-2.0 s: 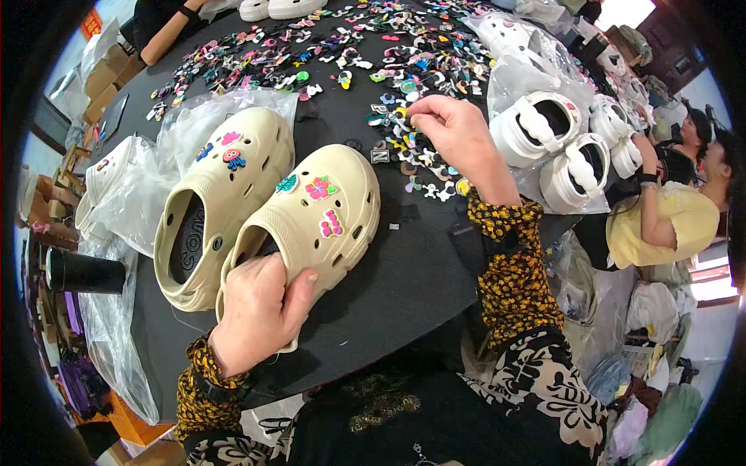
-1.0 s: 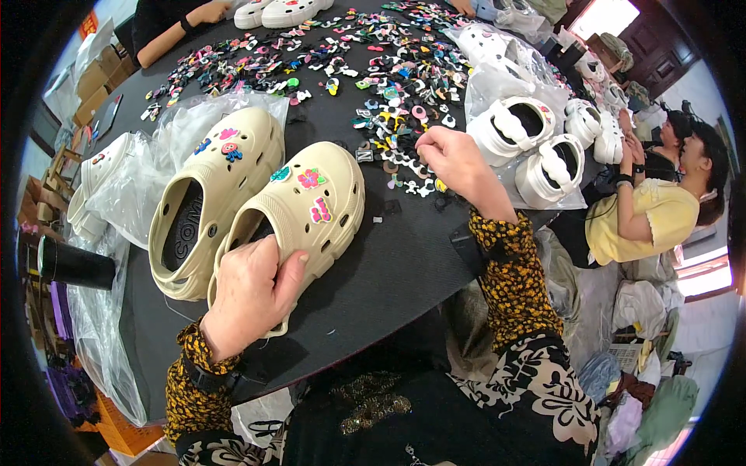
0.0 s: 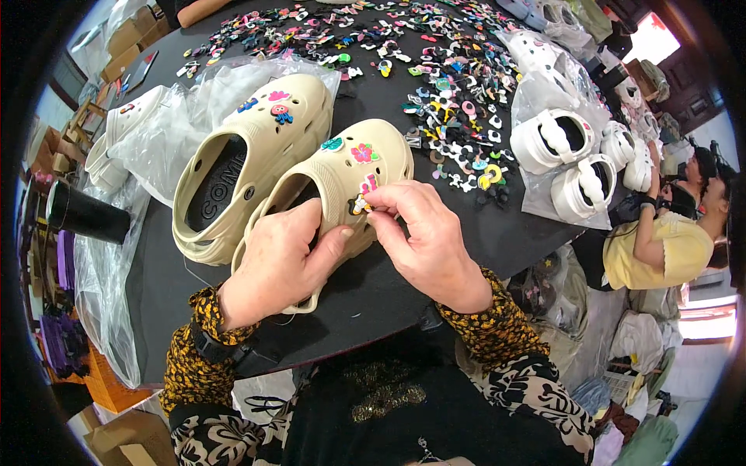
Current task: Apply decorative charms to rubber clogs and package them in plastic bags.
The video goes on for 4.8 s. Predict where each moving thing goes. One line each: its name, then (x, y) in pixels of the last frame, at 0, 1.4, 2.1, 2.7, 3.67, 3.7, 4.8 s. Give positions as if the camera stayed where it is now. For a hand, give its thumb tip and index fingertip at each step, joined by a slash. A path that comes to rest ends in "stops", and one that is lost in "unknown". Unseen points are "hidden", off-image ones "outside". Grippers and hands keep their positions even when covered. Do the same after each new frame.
left hand: (343, 232)/(327, 224) (346, 236)/(318, 237) (343, 240)/(320, 241) (338, 228)/(335, 210) (337, 234)/(319, 230) (338, 237)/(318, 234) (346, 248)/(320, 244)
right hand: (374, 218)/(375, 201) (376, 231)/(370, 202) (377, 246)/(362, 205) (401, 212)/(386, 197) (532, 87)/(514, 62) (530, 78)/(511, 52) (451, 102)/(444, 99)

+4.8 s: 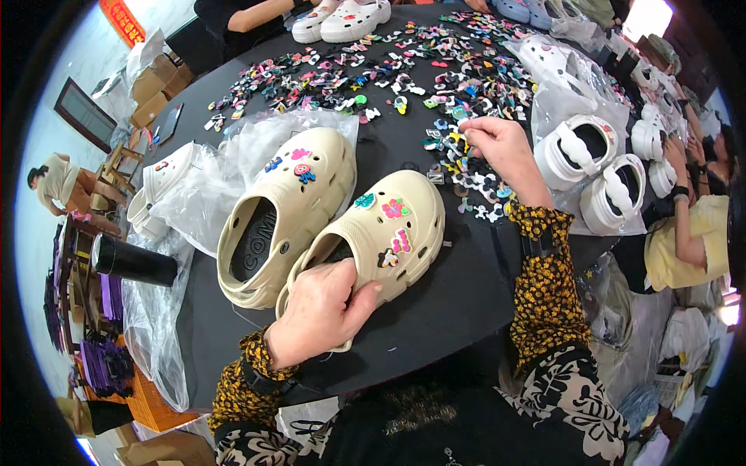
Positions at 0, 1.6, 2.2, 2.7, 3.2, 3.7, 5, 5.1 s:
beige rubber clog: (283, 212) (295, 204) (292, 198) (294, 199) (296, 201) (293, 207) (280, 219) (278, 219)
teal leaf charm: hidden hidden hidden (458, 162) (456, 155) (436, 133) (309, 170) (308, 171)
left hand: (377, 288)/(353, 287) (300, 170)/(287, 161) (258, 204)/(259, 215) (268, 203)/(272, 223) (269, 210)/(274, 222) (315, 233)/(308, 226) (328, 238)/(319, 227) (327, 238)/(319, 227)
right hand: (468, 130)/(461, 127) (472, 123)/(465, 122) (456, 182)/(459, 171) (465, 155)/(463, 156) (462, 148)/(462, 151) (445, 126)/(440, 124) (324, 163)/(323, 161) (322, 161)/(322, 160)

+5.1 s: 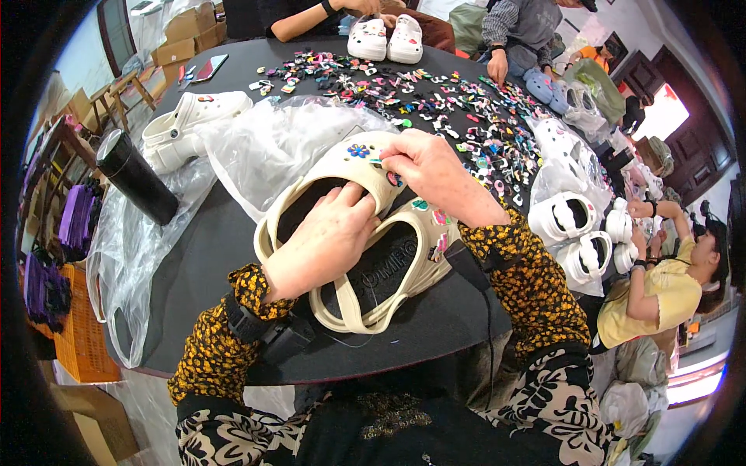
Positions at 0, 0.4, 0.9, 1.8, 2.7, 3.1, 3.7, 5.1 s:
beige rubber clog: (332, 193) (330, 195) (328, 195) (332, 195) (353, 187) stops
left hand: (371, 224)/(367, 212) (369, 226)/(368, 213) (370, 226)/(369, 214) (363, 229)/(368, 225) (362, 223)/(366, 211) (353, 223)/(357, 213) stops
right hand: (391, 159)/(387, 159) (387, 161)/(382, 161) (388, 165)/(378, 161) (396, 185)/(381, 184) (475, 193)/(463, 179) (482, 191)/(470, 179) (470, 204)/(456, 194) (469, 206)/(455, 195)

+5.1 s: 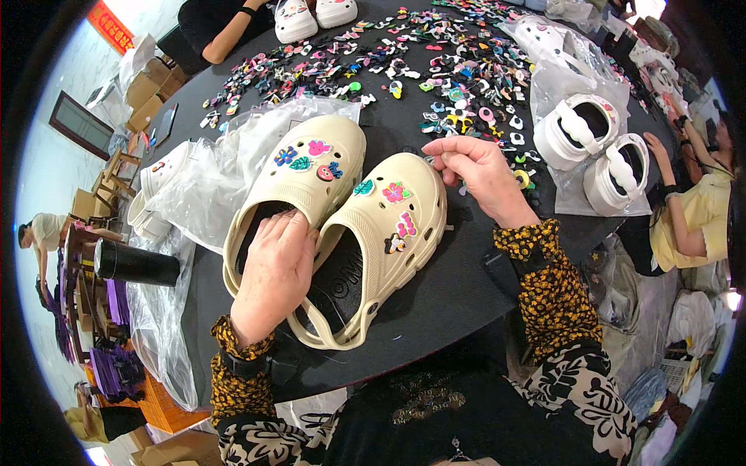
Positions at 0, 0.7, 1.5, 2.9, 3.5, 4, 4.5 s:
beige rubber clog: (373, 245) (373, 245) (373, 245) (373, 245) (342, 227) (208, 233) (183, 236)
beige rubber clog: (295, 195) (296, 193) (295, 194) (296, 193) (276, 176) hidden hidden
black, white and yellow cartoon charm: (395, 243) (395, 243) (395, 243) (395, 243) (338, 218) hidden hidden
clear plastic bag: (227, 167) (227, 167) (227, 167) (227, 167) (227, 167) (227, 167) (294, 178)
left hand: (308, 238)/(307, 224) (308, 235)/(306, 228) (311, 235)/(309, 227) (321, 258)/(291, 243) (275, 233)/(264, 236) (192, 276)/(192, 261) (171, 289)/(172, 274)
right hand: (447, 156)/(426, 150) (447, 156)/(426, 150) (446, 156)/(428, 149) (446, 157)/(426, 152) (445, 152)/(426, 147) (415, 166)/(399, 151) (347, 211)/(333, 203)

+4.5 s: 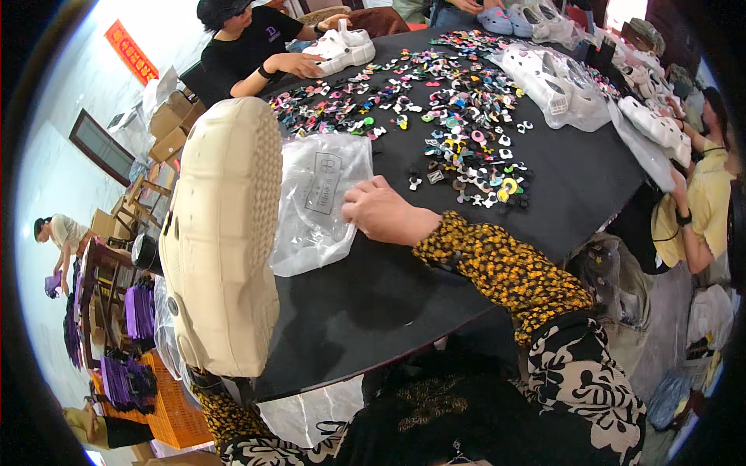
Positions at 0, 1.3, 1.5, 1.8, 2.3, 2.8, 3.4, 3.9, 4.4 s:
beige rubber clog: (221, 239) (336, 262) (334, 263) (330, 266) (491, 119) (607, 148) (607, 174) stops
beige rubber clog: hidden (281, 221) (280, 221) (281, 214) (420, 23) (574, 82) (570, 125) stops
black, white and yellow cartoon charm: hidden (334, 245) (329, 245) (314, 253) (465, 88) (602, 134) (608, 153) (608, 153) hidden
teal leaf charm: hidden (282, 205) (280, 206) (278, 209) (410, 20) (580, 66) hidden hidden hidden
clear plastic bag: (317, 200) (367, 237) (368, 235) (374, 256) (524, 143) (596, 181) (560, 181) stops
large olive woven sack: (612, 291) (612, 291) (612, 291) (612, 291) (612, 291) (612, 291) (612, 291) (606, 319) (587, 322)
left hand: (206, 283)/(208, 271) (284, 268)/(268, 267) (285, 267)/(272, 262) (277, 267)/(271, 262) (383, 92)/(378, 87) (579, 114)/(567, 109) (566, 145)/(566, 132) (453, 213)/(454, 211) (437, 266)/(442, 261)
right hand: (363, 225)/(351, 218) (394, 226)/(389, 228) (389, 225)/(385, 227) (395, 227)/(390, 226) (578, 147)/(572, 145) (623, 187)/(617, 188) (589, 263)/(586, 254) (563, 303)/(565, 297) (555, 383)/(554, 387)

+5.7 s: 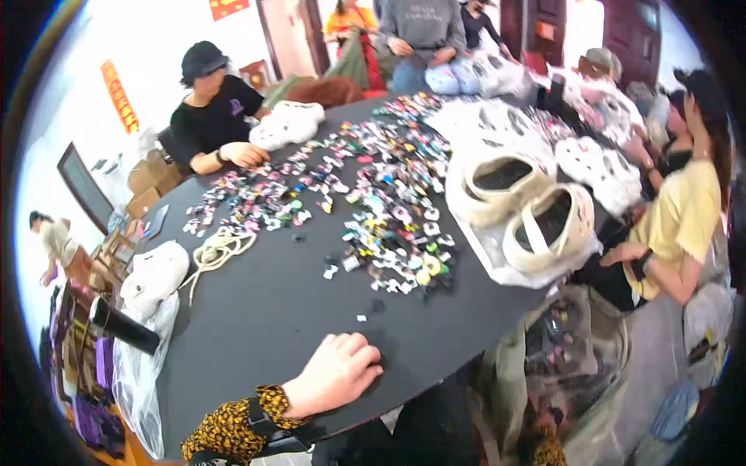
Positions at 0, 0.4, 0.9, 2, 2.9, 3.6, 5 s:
pair of pink clogs in a clear bag: (557, 408) (556, 399) (551, 401) (398, 271) (267, 300) (254, 290) (239, 300)
left hand: (376, 371)/(372, 362) (380, 368)/(376, 357) (374, 367)/(372, 359) (289, 417)/(270, 301) (261, 388)/(242, 328) (249, 367)/(240, 334) (304, 400)/(300, 393)
right hand: (520, 340)/(532, 333) (543, 382)/(551, 381) (572, 405)/(573, 408) (490, 247)/(476, 250) (393, 299)/(385, 286) (340, 361)/(329, 356) (340, 337)/(327, 330)

